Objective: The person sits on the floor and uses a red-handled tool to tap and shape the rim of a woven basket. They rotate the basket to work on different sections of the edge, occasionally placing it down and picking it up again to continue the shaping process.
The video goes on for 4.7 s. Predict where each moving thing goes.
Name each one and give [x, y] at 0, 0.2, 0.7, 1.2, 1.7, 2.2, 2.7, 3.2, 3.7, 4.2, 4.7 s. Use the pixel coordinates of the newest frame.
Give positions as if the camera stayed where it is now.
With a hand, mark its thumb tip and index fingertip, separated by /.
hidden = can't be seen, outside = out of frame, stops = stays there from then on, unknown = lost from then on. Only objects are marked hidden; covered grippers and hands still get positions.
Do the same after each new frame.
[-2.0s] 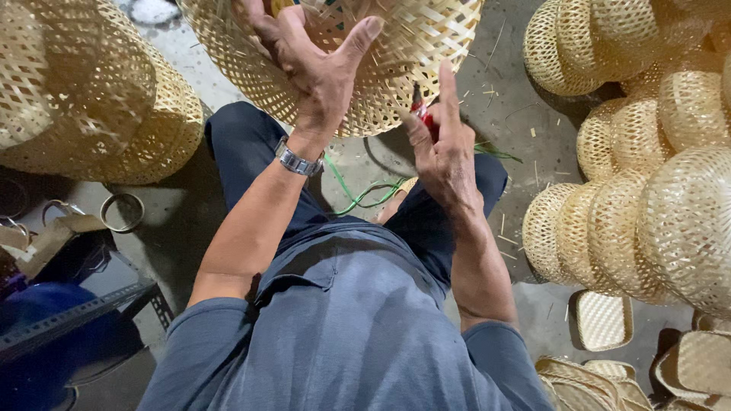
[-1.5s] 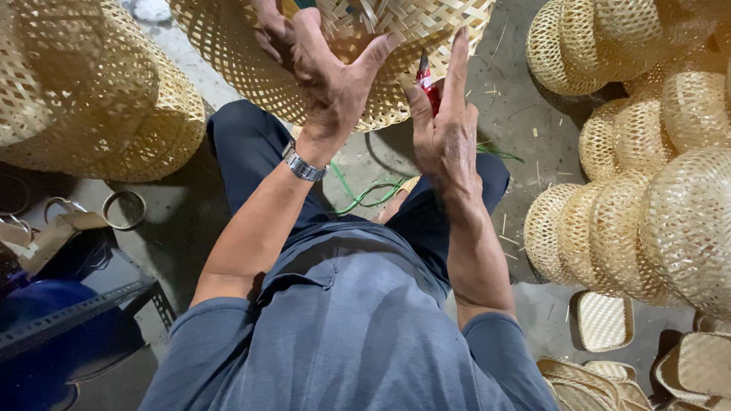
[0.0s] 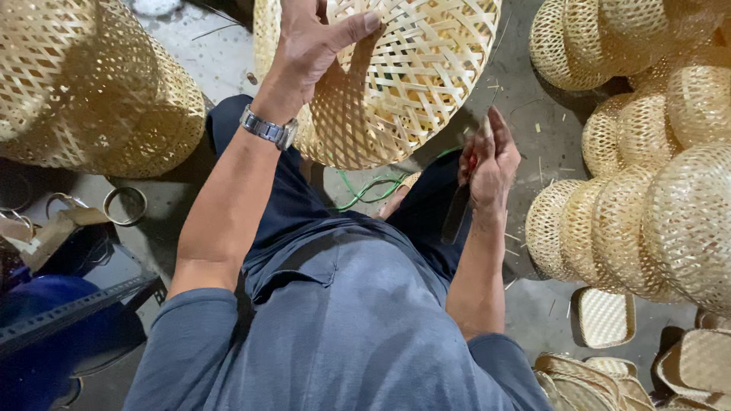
round woven bamboo basket: [375, 57] [385, 60] [390, 56] [380, 42] [392, 44] [390, 47] [391, 47] [393, 46] [382, 60] [372, 77] [348, 73]
red-handled cutting tool: [472, 164] [477, 167] [450, 174] [467, 129] [456, 133] [455, 128] [456, 135] [456, 136] [446, 131] [435, 127] [467, 172]
left hand: [369, 34]/outside [363, 28]/outside [365, 32]/[360, 10] [371, 35]/[342, 26] [335, 25]/[332, 17] [335, 26]/[330, 13] [327, 28]/[326, 5] [328, 30]/outside [315, 38]/[338, 12] [310, 46]/[338, 37] [284, 47]/[310, 30]
right hand: [487, 124]/[492, 107] [495, 127]/[502, 100] [451, 131]/[489, 88] [466, 114]/[488, 78] [448, 132]/[486, 87] [448, 129]/[486, 86] [450, 131]/[483, 86] [443, 131]/[475, 83] [424, 134]/[441, 100] [420, 139]/[408, 99] [459, 117]/[455, 108]

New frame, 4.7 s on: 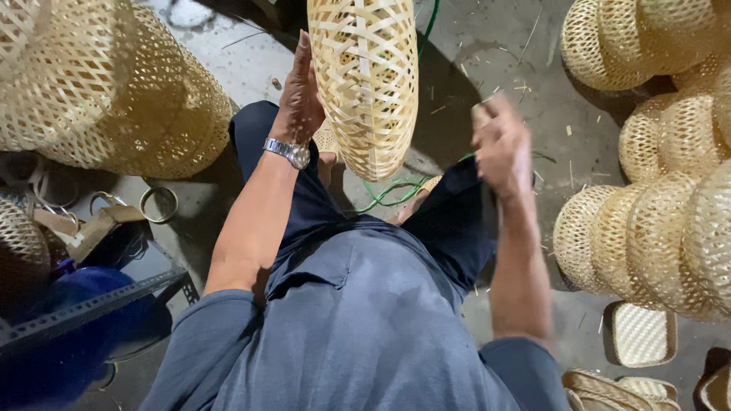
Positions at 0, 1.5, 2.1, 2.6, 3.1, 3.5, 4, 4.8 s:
round woven bamboo basket: [365, 71] [358, 76] [364, 78] [364, 78] [364, 74] [369, 65] [395, 55] [383, 51]
red-handled cutting tool: [487, 171] [455, 177] [411, 147] [411, 142] [413, 140] [433, 138] [468, 116] [442, 135]
left hand: [301, 46]/[328, 28] [291, 71]/[311, 56] [298, 64]/[318, 58] [300, 51]/[322, 29] [284, 33]/[316, 13] [293, 27]/[332, 3] [345, 32]/[340, 15] [349, 14]/[345, 24]
right hand: [479, 114]/[475, 105] [456, 122]/[471, 90] [398, 157]/[427, 97] [400, 150]/[427, 89] [408, 150]/[429, 87] [422, 143]/[437, 89] [442, 115]/[457, 80] [413, 130]/[436, 100]

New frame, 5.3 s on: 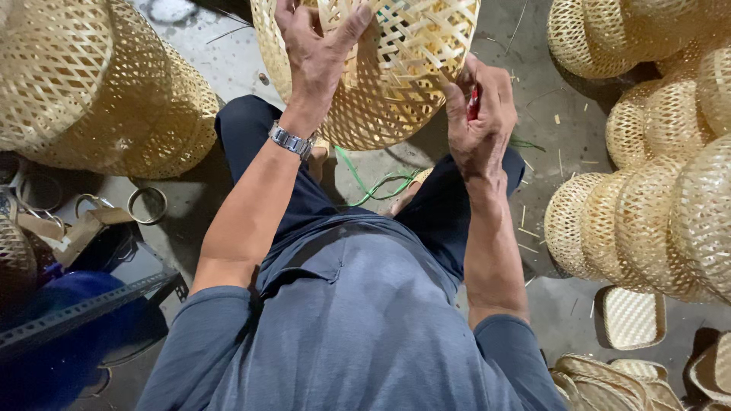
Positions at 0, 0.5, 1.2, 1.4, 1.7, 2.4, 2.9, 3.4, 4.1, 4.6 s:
round woven bamboo basket: [368, 51] [355, 49] [383, 49] [393, 48] [383, 57] [378, 60] [379, 62] [377, 61] [375, 58] [380, 43]
red-handled cutting tool: [473, 105] [450, 115] [491, 129] [482, 127] [477, 136] [465, 124] [464, 118] [455, 118] [441, 121] [470, 126]
right hand: [446, 85]/[465, 59] [432, 115]/[446, 76] [451, 117]/[480, 86] [454, 117]/[467, 96] [444, 122]/[460, 101] [427, 114]/[449, 89] [424, 121]/[445, 87] [417, 124]/[436, 98] [408, 124]/[425, 100] [451, 115]/[453, 99]

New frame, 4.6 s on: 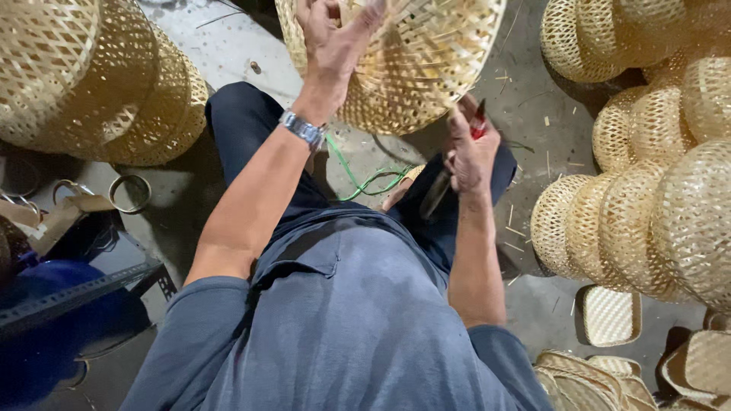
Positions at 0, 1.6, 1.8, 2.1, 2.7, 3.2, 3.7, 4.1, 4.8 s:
round woven bamboo basket: [391, 40] [383, 86] [372, 63] [368, 47] [369, 62] [373, 64] [386, 81] [391, 81] [395, 86]
red-handled cutting tool: [475, 128] [507, 113] [461, 174] [439, 190] [439, 188] [483, 164] [459, 96] [452, 87] [426, 95]
right hand: [457, 116]/[459, 100] [476, 96]/[484, 86] [458, 149]/[447, 151] [444, 167]/[433, 165] [446, 164]/[430, 165] [507, 136]/[487, 122] [442, 92]/[480, 46] [446, 92]/[461, 54] [420, 105]/[422, 77]

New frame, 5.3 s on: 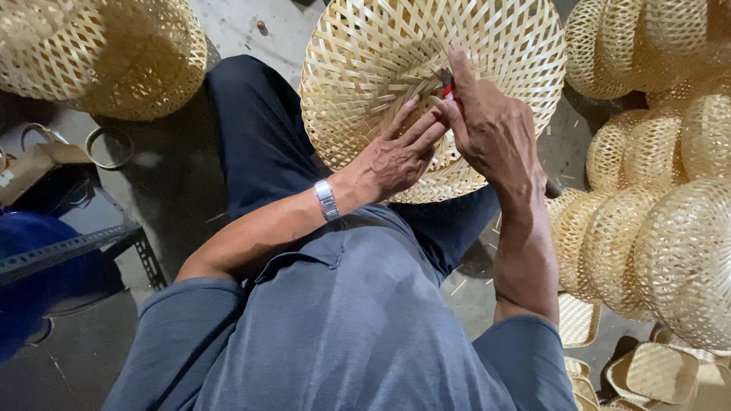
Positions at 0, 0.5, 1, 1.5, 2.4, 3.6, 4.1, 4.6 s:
round woven bamboo basket: [432, 86] [433, 85] [428, 77] [422, 71] [423, 80] [432, 87] [443, 72] [393, 68]
red-handled cutting tool: [449, 91] [455, 96] [498, 134] [532, 164] [503, 134] hidden [548, 154] [468, 164]
left hand: [432, 156]/[446, 126] [433, 158]/[455, 124] [421, 139]/[440, 104] [407, 166]/[412, 120] [423, 128]/[435, 97] [432, 155]/[457, 124] [415, 142]/[393, 91] [339, 61]/[387, 71]
right hand: [440, 104]/[460, 50] [449, 95]/[453, 54] [623, 86]/[653, 61] [552, 127]/[552, 115] [493, 125]/[528, 93] [495, 79]/[512, 42] [546, 139]/[540, 140] [493, 140]/[455, 150]

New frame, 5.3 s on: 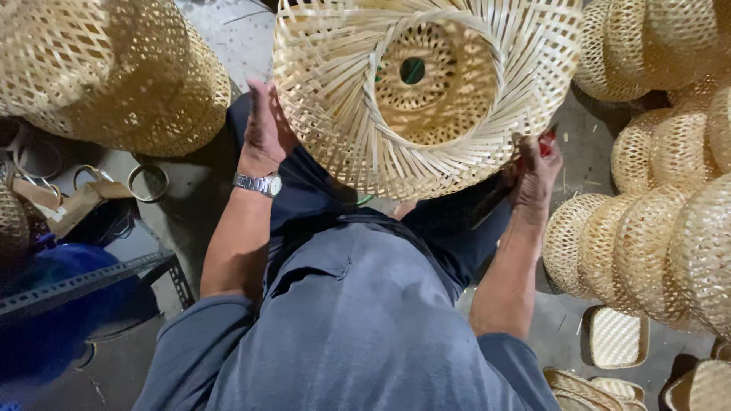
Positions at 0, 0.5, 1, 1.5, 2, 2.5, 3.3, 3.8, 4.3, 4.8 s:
round woven bamboo basket: [423, 80] [420, 75] [416, 86] [394, 67] [398, 56] [397, 48] [361, 76] [363, 81] [407, 69] [399, 70]
red-handled cutting tool: [543, 148] [557, 115] [550, 105] [495, 163] [468, 172] [474, 169] [484, 126] [474, 148] [524, 139] [511, 135]
left hand: [247, 81]/[297, 55] [290, 82]/[308, 78] [294, 81]/[318, 66] [289, 65]/[311, 51] [301, 62]/[303, 46] [294, 66]/[305, 49] [231, 57]/[247, 67] [342, 53]/[344, 21] [391, 9]/[384, 12] [416, 26]/outside
right hand: [529, 137]/[524, 140] [543, 102]/[542, 116] [543, 94]/[531, 117] [516, 133]/[494, 129] [480, 139]/[464, 132] [490, 134]/[478, 122] [464, 124]/[460, 126] [449, 146]/[455, 135] [519, 132]/[506, 106] [504, 121]/[488, 105]

